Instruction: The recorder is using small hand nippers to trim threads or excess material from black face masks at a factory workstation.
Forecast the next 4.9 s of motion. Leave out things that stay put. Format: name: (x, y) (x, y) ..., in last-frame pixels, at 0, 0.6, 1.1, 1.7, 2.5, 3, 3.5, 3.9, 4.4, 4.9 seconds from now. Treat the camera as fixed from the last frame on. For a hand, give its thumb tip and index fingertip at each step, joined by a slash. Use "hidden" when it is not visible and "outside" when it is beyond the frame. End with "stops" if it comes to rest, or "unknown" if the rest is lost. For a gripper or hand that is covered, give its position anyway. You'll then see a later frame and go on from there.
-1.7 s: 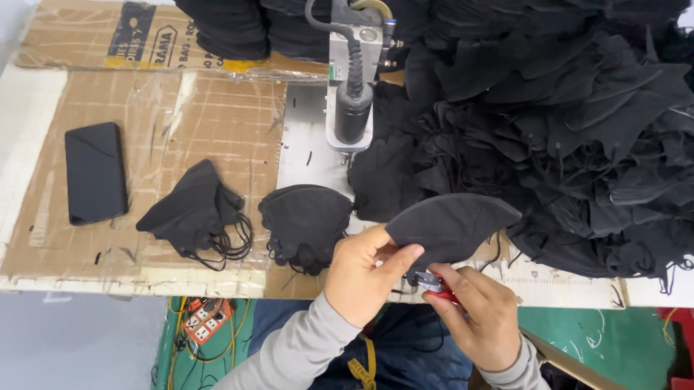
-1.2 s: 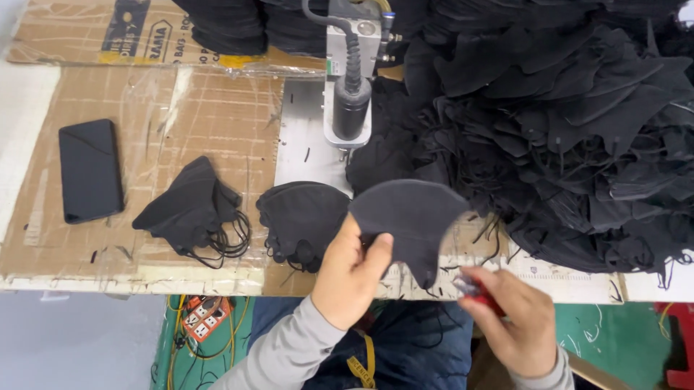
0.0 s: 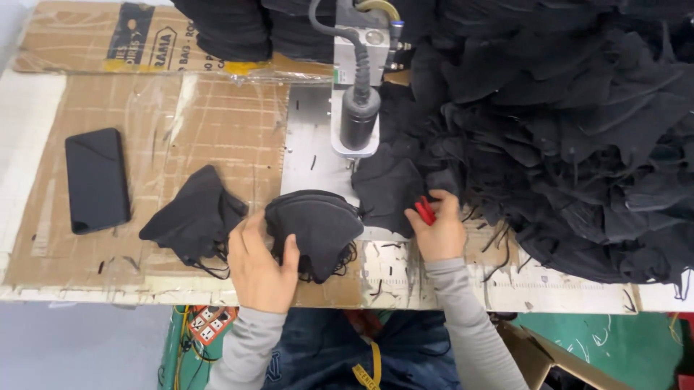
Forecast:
red-handled nippers: (425, 211) (514, 263) (427, 300) (457, 300) (445, 290) (396, 212) (502, 185) (520, 203) (500, 252) (488, 257)
black face mask: (390, 190) (413, 223) (416, 238) (395, 241) (340, 232) (320, 230) stops
black face mask: hidden (388, 180) (388, 180) (388, 180) (388, 180) (396, 180) (447, 203) (421, 195) (447, 223) (433, 259)
left hand: (291, 238)/(259, 211) (401, 237)/(393, 226) (401, 250)/(403, 250) (385, 247)/(392, 228) (340, 242)/(339, 232) (303, 234)/(272, 204) (385, 203)/(377, 176) (402, 212)/(398, 207) (410, 242)/(412, 217) (411, 275)/(408, 265)
right hand: (411, 210)/(435, 194) (508, 261)/(489, 241) (420, 310)/(421, 274) (449, 309)/(452, 273) (429, 296)/(431, 274) (399, 214)/(404, 197) (478, 186)/(476, 181) (501, 220)/(499, 201) (471, 258)/(469, 251) (457, 270)/(464, 270)

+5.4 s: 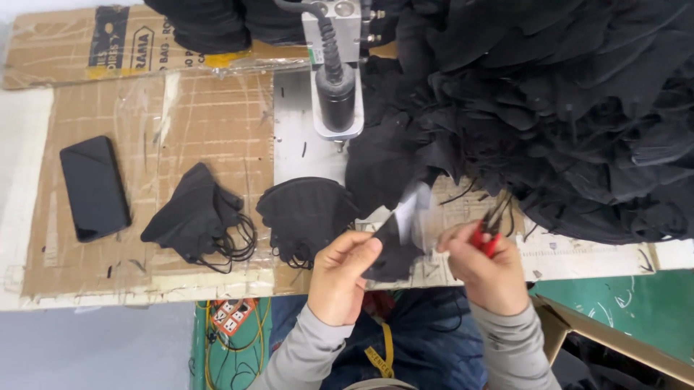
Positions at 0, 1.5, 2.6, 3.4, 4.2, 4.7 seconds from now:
red-handled nippers: (487, 231) hidden (428, 289) (474, 231) (435, 286) (400, 194)
black face mask: (399, 238) (464, 230) (388, 231) (401, 246) (383, 231) (311, 215)
left hand: (378, 249)/(381, 238) (399, 273)/(397, 240) (386, 228)/(393, 226) (405, 267)/(412, 240) (384, 243)/(394, 232) (304, 219)/(258, 190)
right hand: (456, 245)/(460, 244) (485, 239)/(473, 199) (424, 303)/(423, 265) (464, 242)/(460, 248) (432, 301)/(431, 264) (395, 200)/(406, 178)

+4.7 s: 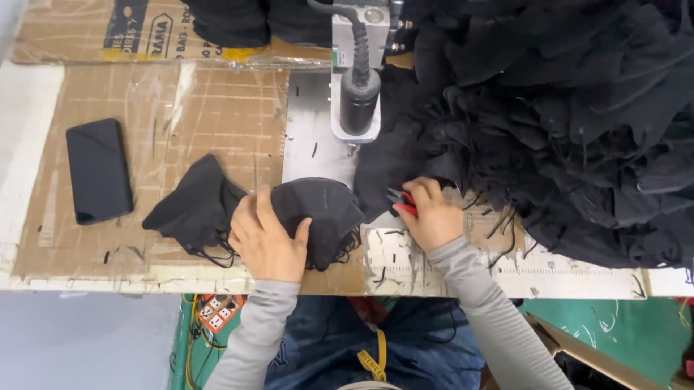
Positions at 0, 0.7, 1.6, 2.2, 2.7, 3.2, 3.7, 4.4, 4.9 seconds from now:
red-handled nippers: (403, 203) (429, 223) (434, 277) (427, 286) (453, 311) (449, 282) (447, 309) (371, 207) (458, 240)
black face mask: (393, 173) (393, 173) (443, 223) (438, 220) (408, 224) (390, 222) (411, 241) (312, 226) (302, 216)
black face mask: hidden hidden (394, 167) (394, 167) (394, 167) (394, 167) (394, 167) (394, 167) (392, 185)
left hand: (307, 220)/(264, 187) (323, 242)/(319, 225) (402, 229)/(394, 233) (398, 236)/(399, 231) (400, 253)/(403, 228) (376, 236)/(387, 210) (391, 264)/(390, 250) (301, 235)/(281, 228) (359, 236)/(365, 230)
right hand: (398, 208)/(410, 188) (426, 221)/(425, 209) (425, 287)/(430, 255) (419, 292)/(428, 258) (440, 317)/(439, 284) (443, 296)/(447, 256) (454, 318)/(454, 287) (367, 205)/(368, 186) (441, 231)/(443, 219)

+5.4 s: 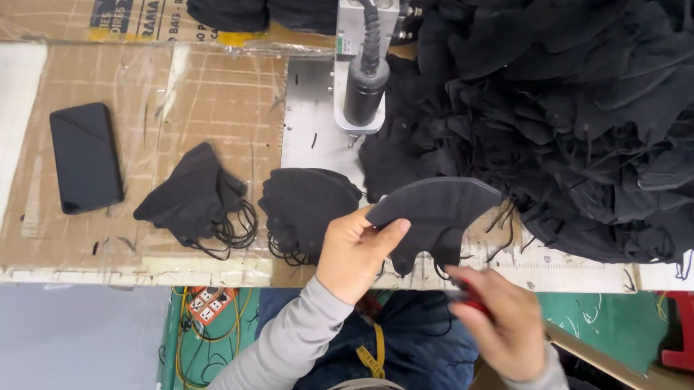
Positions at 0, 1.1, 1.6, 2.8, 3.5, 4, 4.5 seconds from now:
red-handled nippers: (468, 298) (483, 302) (450, 285) (499, 183) (443, 258) (480, 284) (458, 267)
black face mask: (434, 217) (404, 212) (411, 219) (312, 201) stops
black face mask: hidden hidden hidden (460, 224) (427, 192) (421, 198) (405, 207)
left hand: (404, 225)/(409, 214) (390, 228)/(395, 205) (387, 230)/(394, 204) (401, 209)/(397, 190) (422, 224)/(412, 228) (412, 226)/(417, 201) (394, 218)/(405, 197)
right hand: (466, 302)/(465, 266) (463, 323)/(464, 285) (441, 301)/(449, 264) (471, 192)/(466, 177) (434, 265)/(440, 234) (455, 298)/(452, 268) (449, 276)/(454, 242)

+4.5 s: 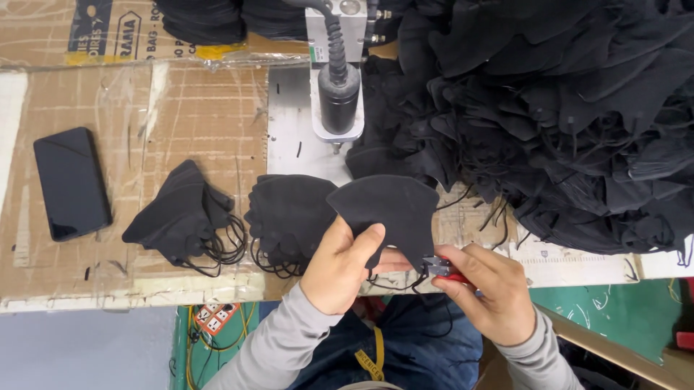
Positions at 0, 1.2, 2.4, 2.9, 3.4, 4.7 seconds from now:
red-handled nippers: (446, 272) (475, 231) (493, 282) (475, 282) stops
black face mask: (387, 214) (310, 213) stops
black face mask: hidden (452, 188) (488, 217) (479, 219) (474, 219) (432, 219)
left hand: (377, 227)/(388, 204) (417, 204)/(416, 198) (462, 231)/(463, 219) (460, 238)/(462, 218) (454, 241)/(456, 222) (414, 229)/(418, 206)
right hand: (437, 282)/(440, 247) (484, 238)/(480, 217) (497, 288)/(501, 257) (465, 292)/(475, 258) (463, 291)/(472, 259) (468, 298)/(476, 262)

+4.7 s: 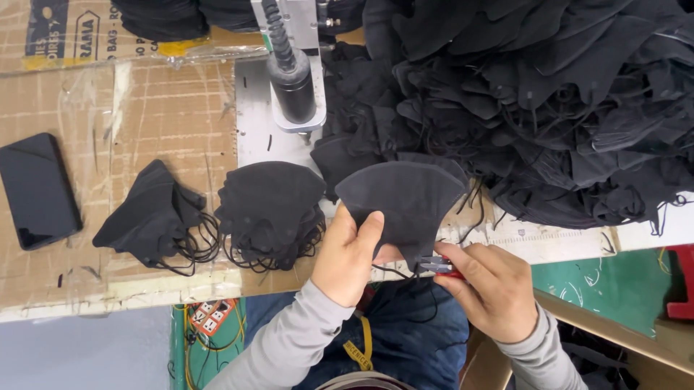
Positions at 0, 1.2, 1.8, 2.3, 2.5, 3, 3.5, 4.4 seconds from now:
red-handled nippers: (442, 268) (506, 227) (624, 366) (411, 215) (382, 198) (446, 237) (418, 254) (437, 257)
black face mask: (401, 204) (271, 203) stops
black face mask: hidden (445, 220) (585, 324) hidden hidden hidden hidden hidden
black face mask: hidden (363, 169) (363, 169) (363, 169) (363, 171) (401, 210) (404, 205) (385, 214)
left hand: (378, 215)/(382, 191) (392, 248)/(367, 198) (483, 361)/(468, 374) (375, 324)/(369, 325) (349, 301)/(347, 300) (384, 221)/(377, 217) (387, 219)/(386, 221) (357, 216)/(367, 199)
right hand: (436, 281)/(441, 244) (475, 229)/(479, 218) (599, 338)/(579, 330) (406, 219)/(411, 200) (375, 198)/(380, 187) (435, 241)/(437, 226) (413, 263)/(415, 237) (435, 269)/(435, 236)

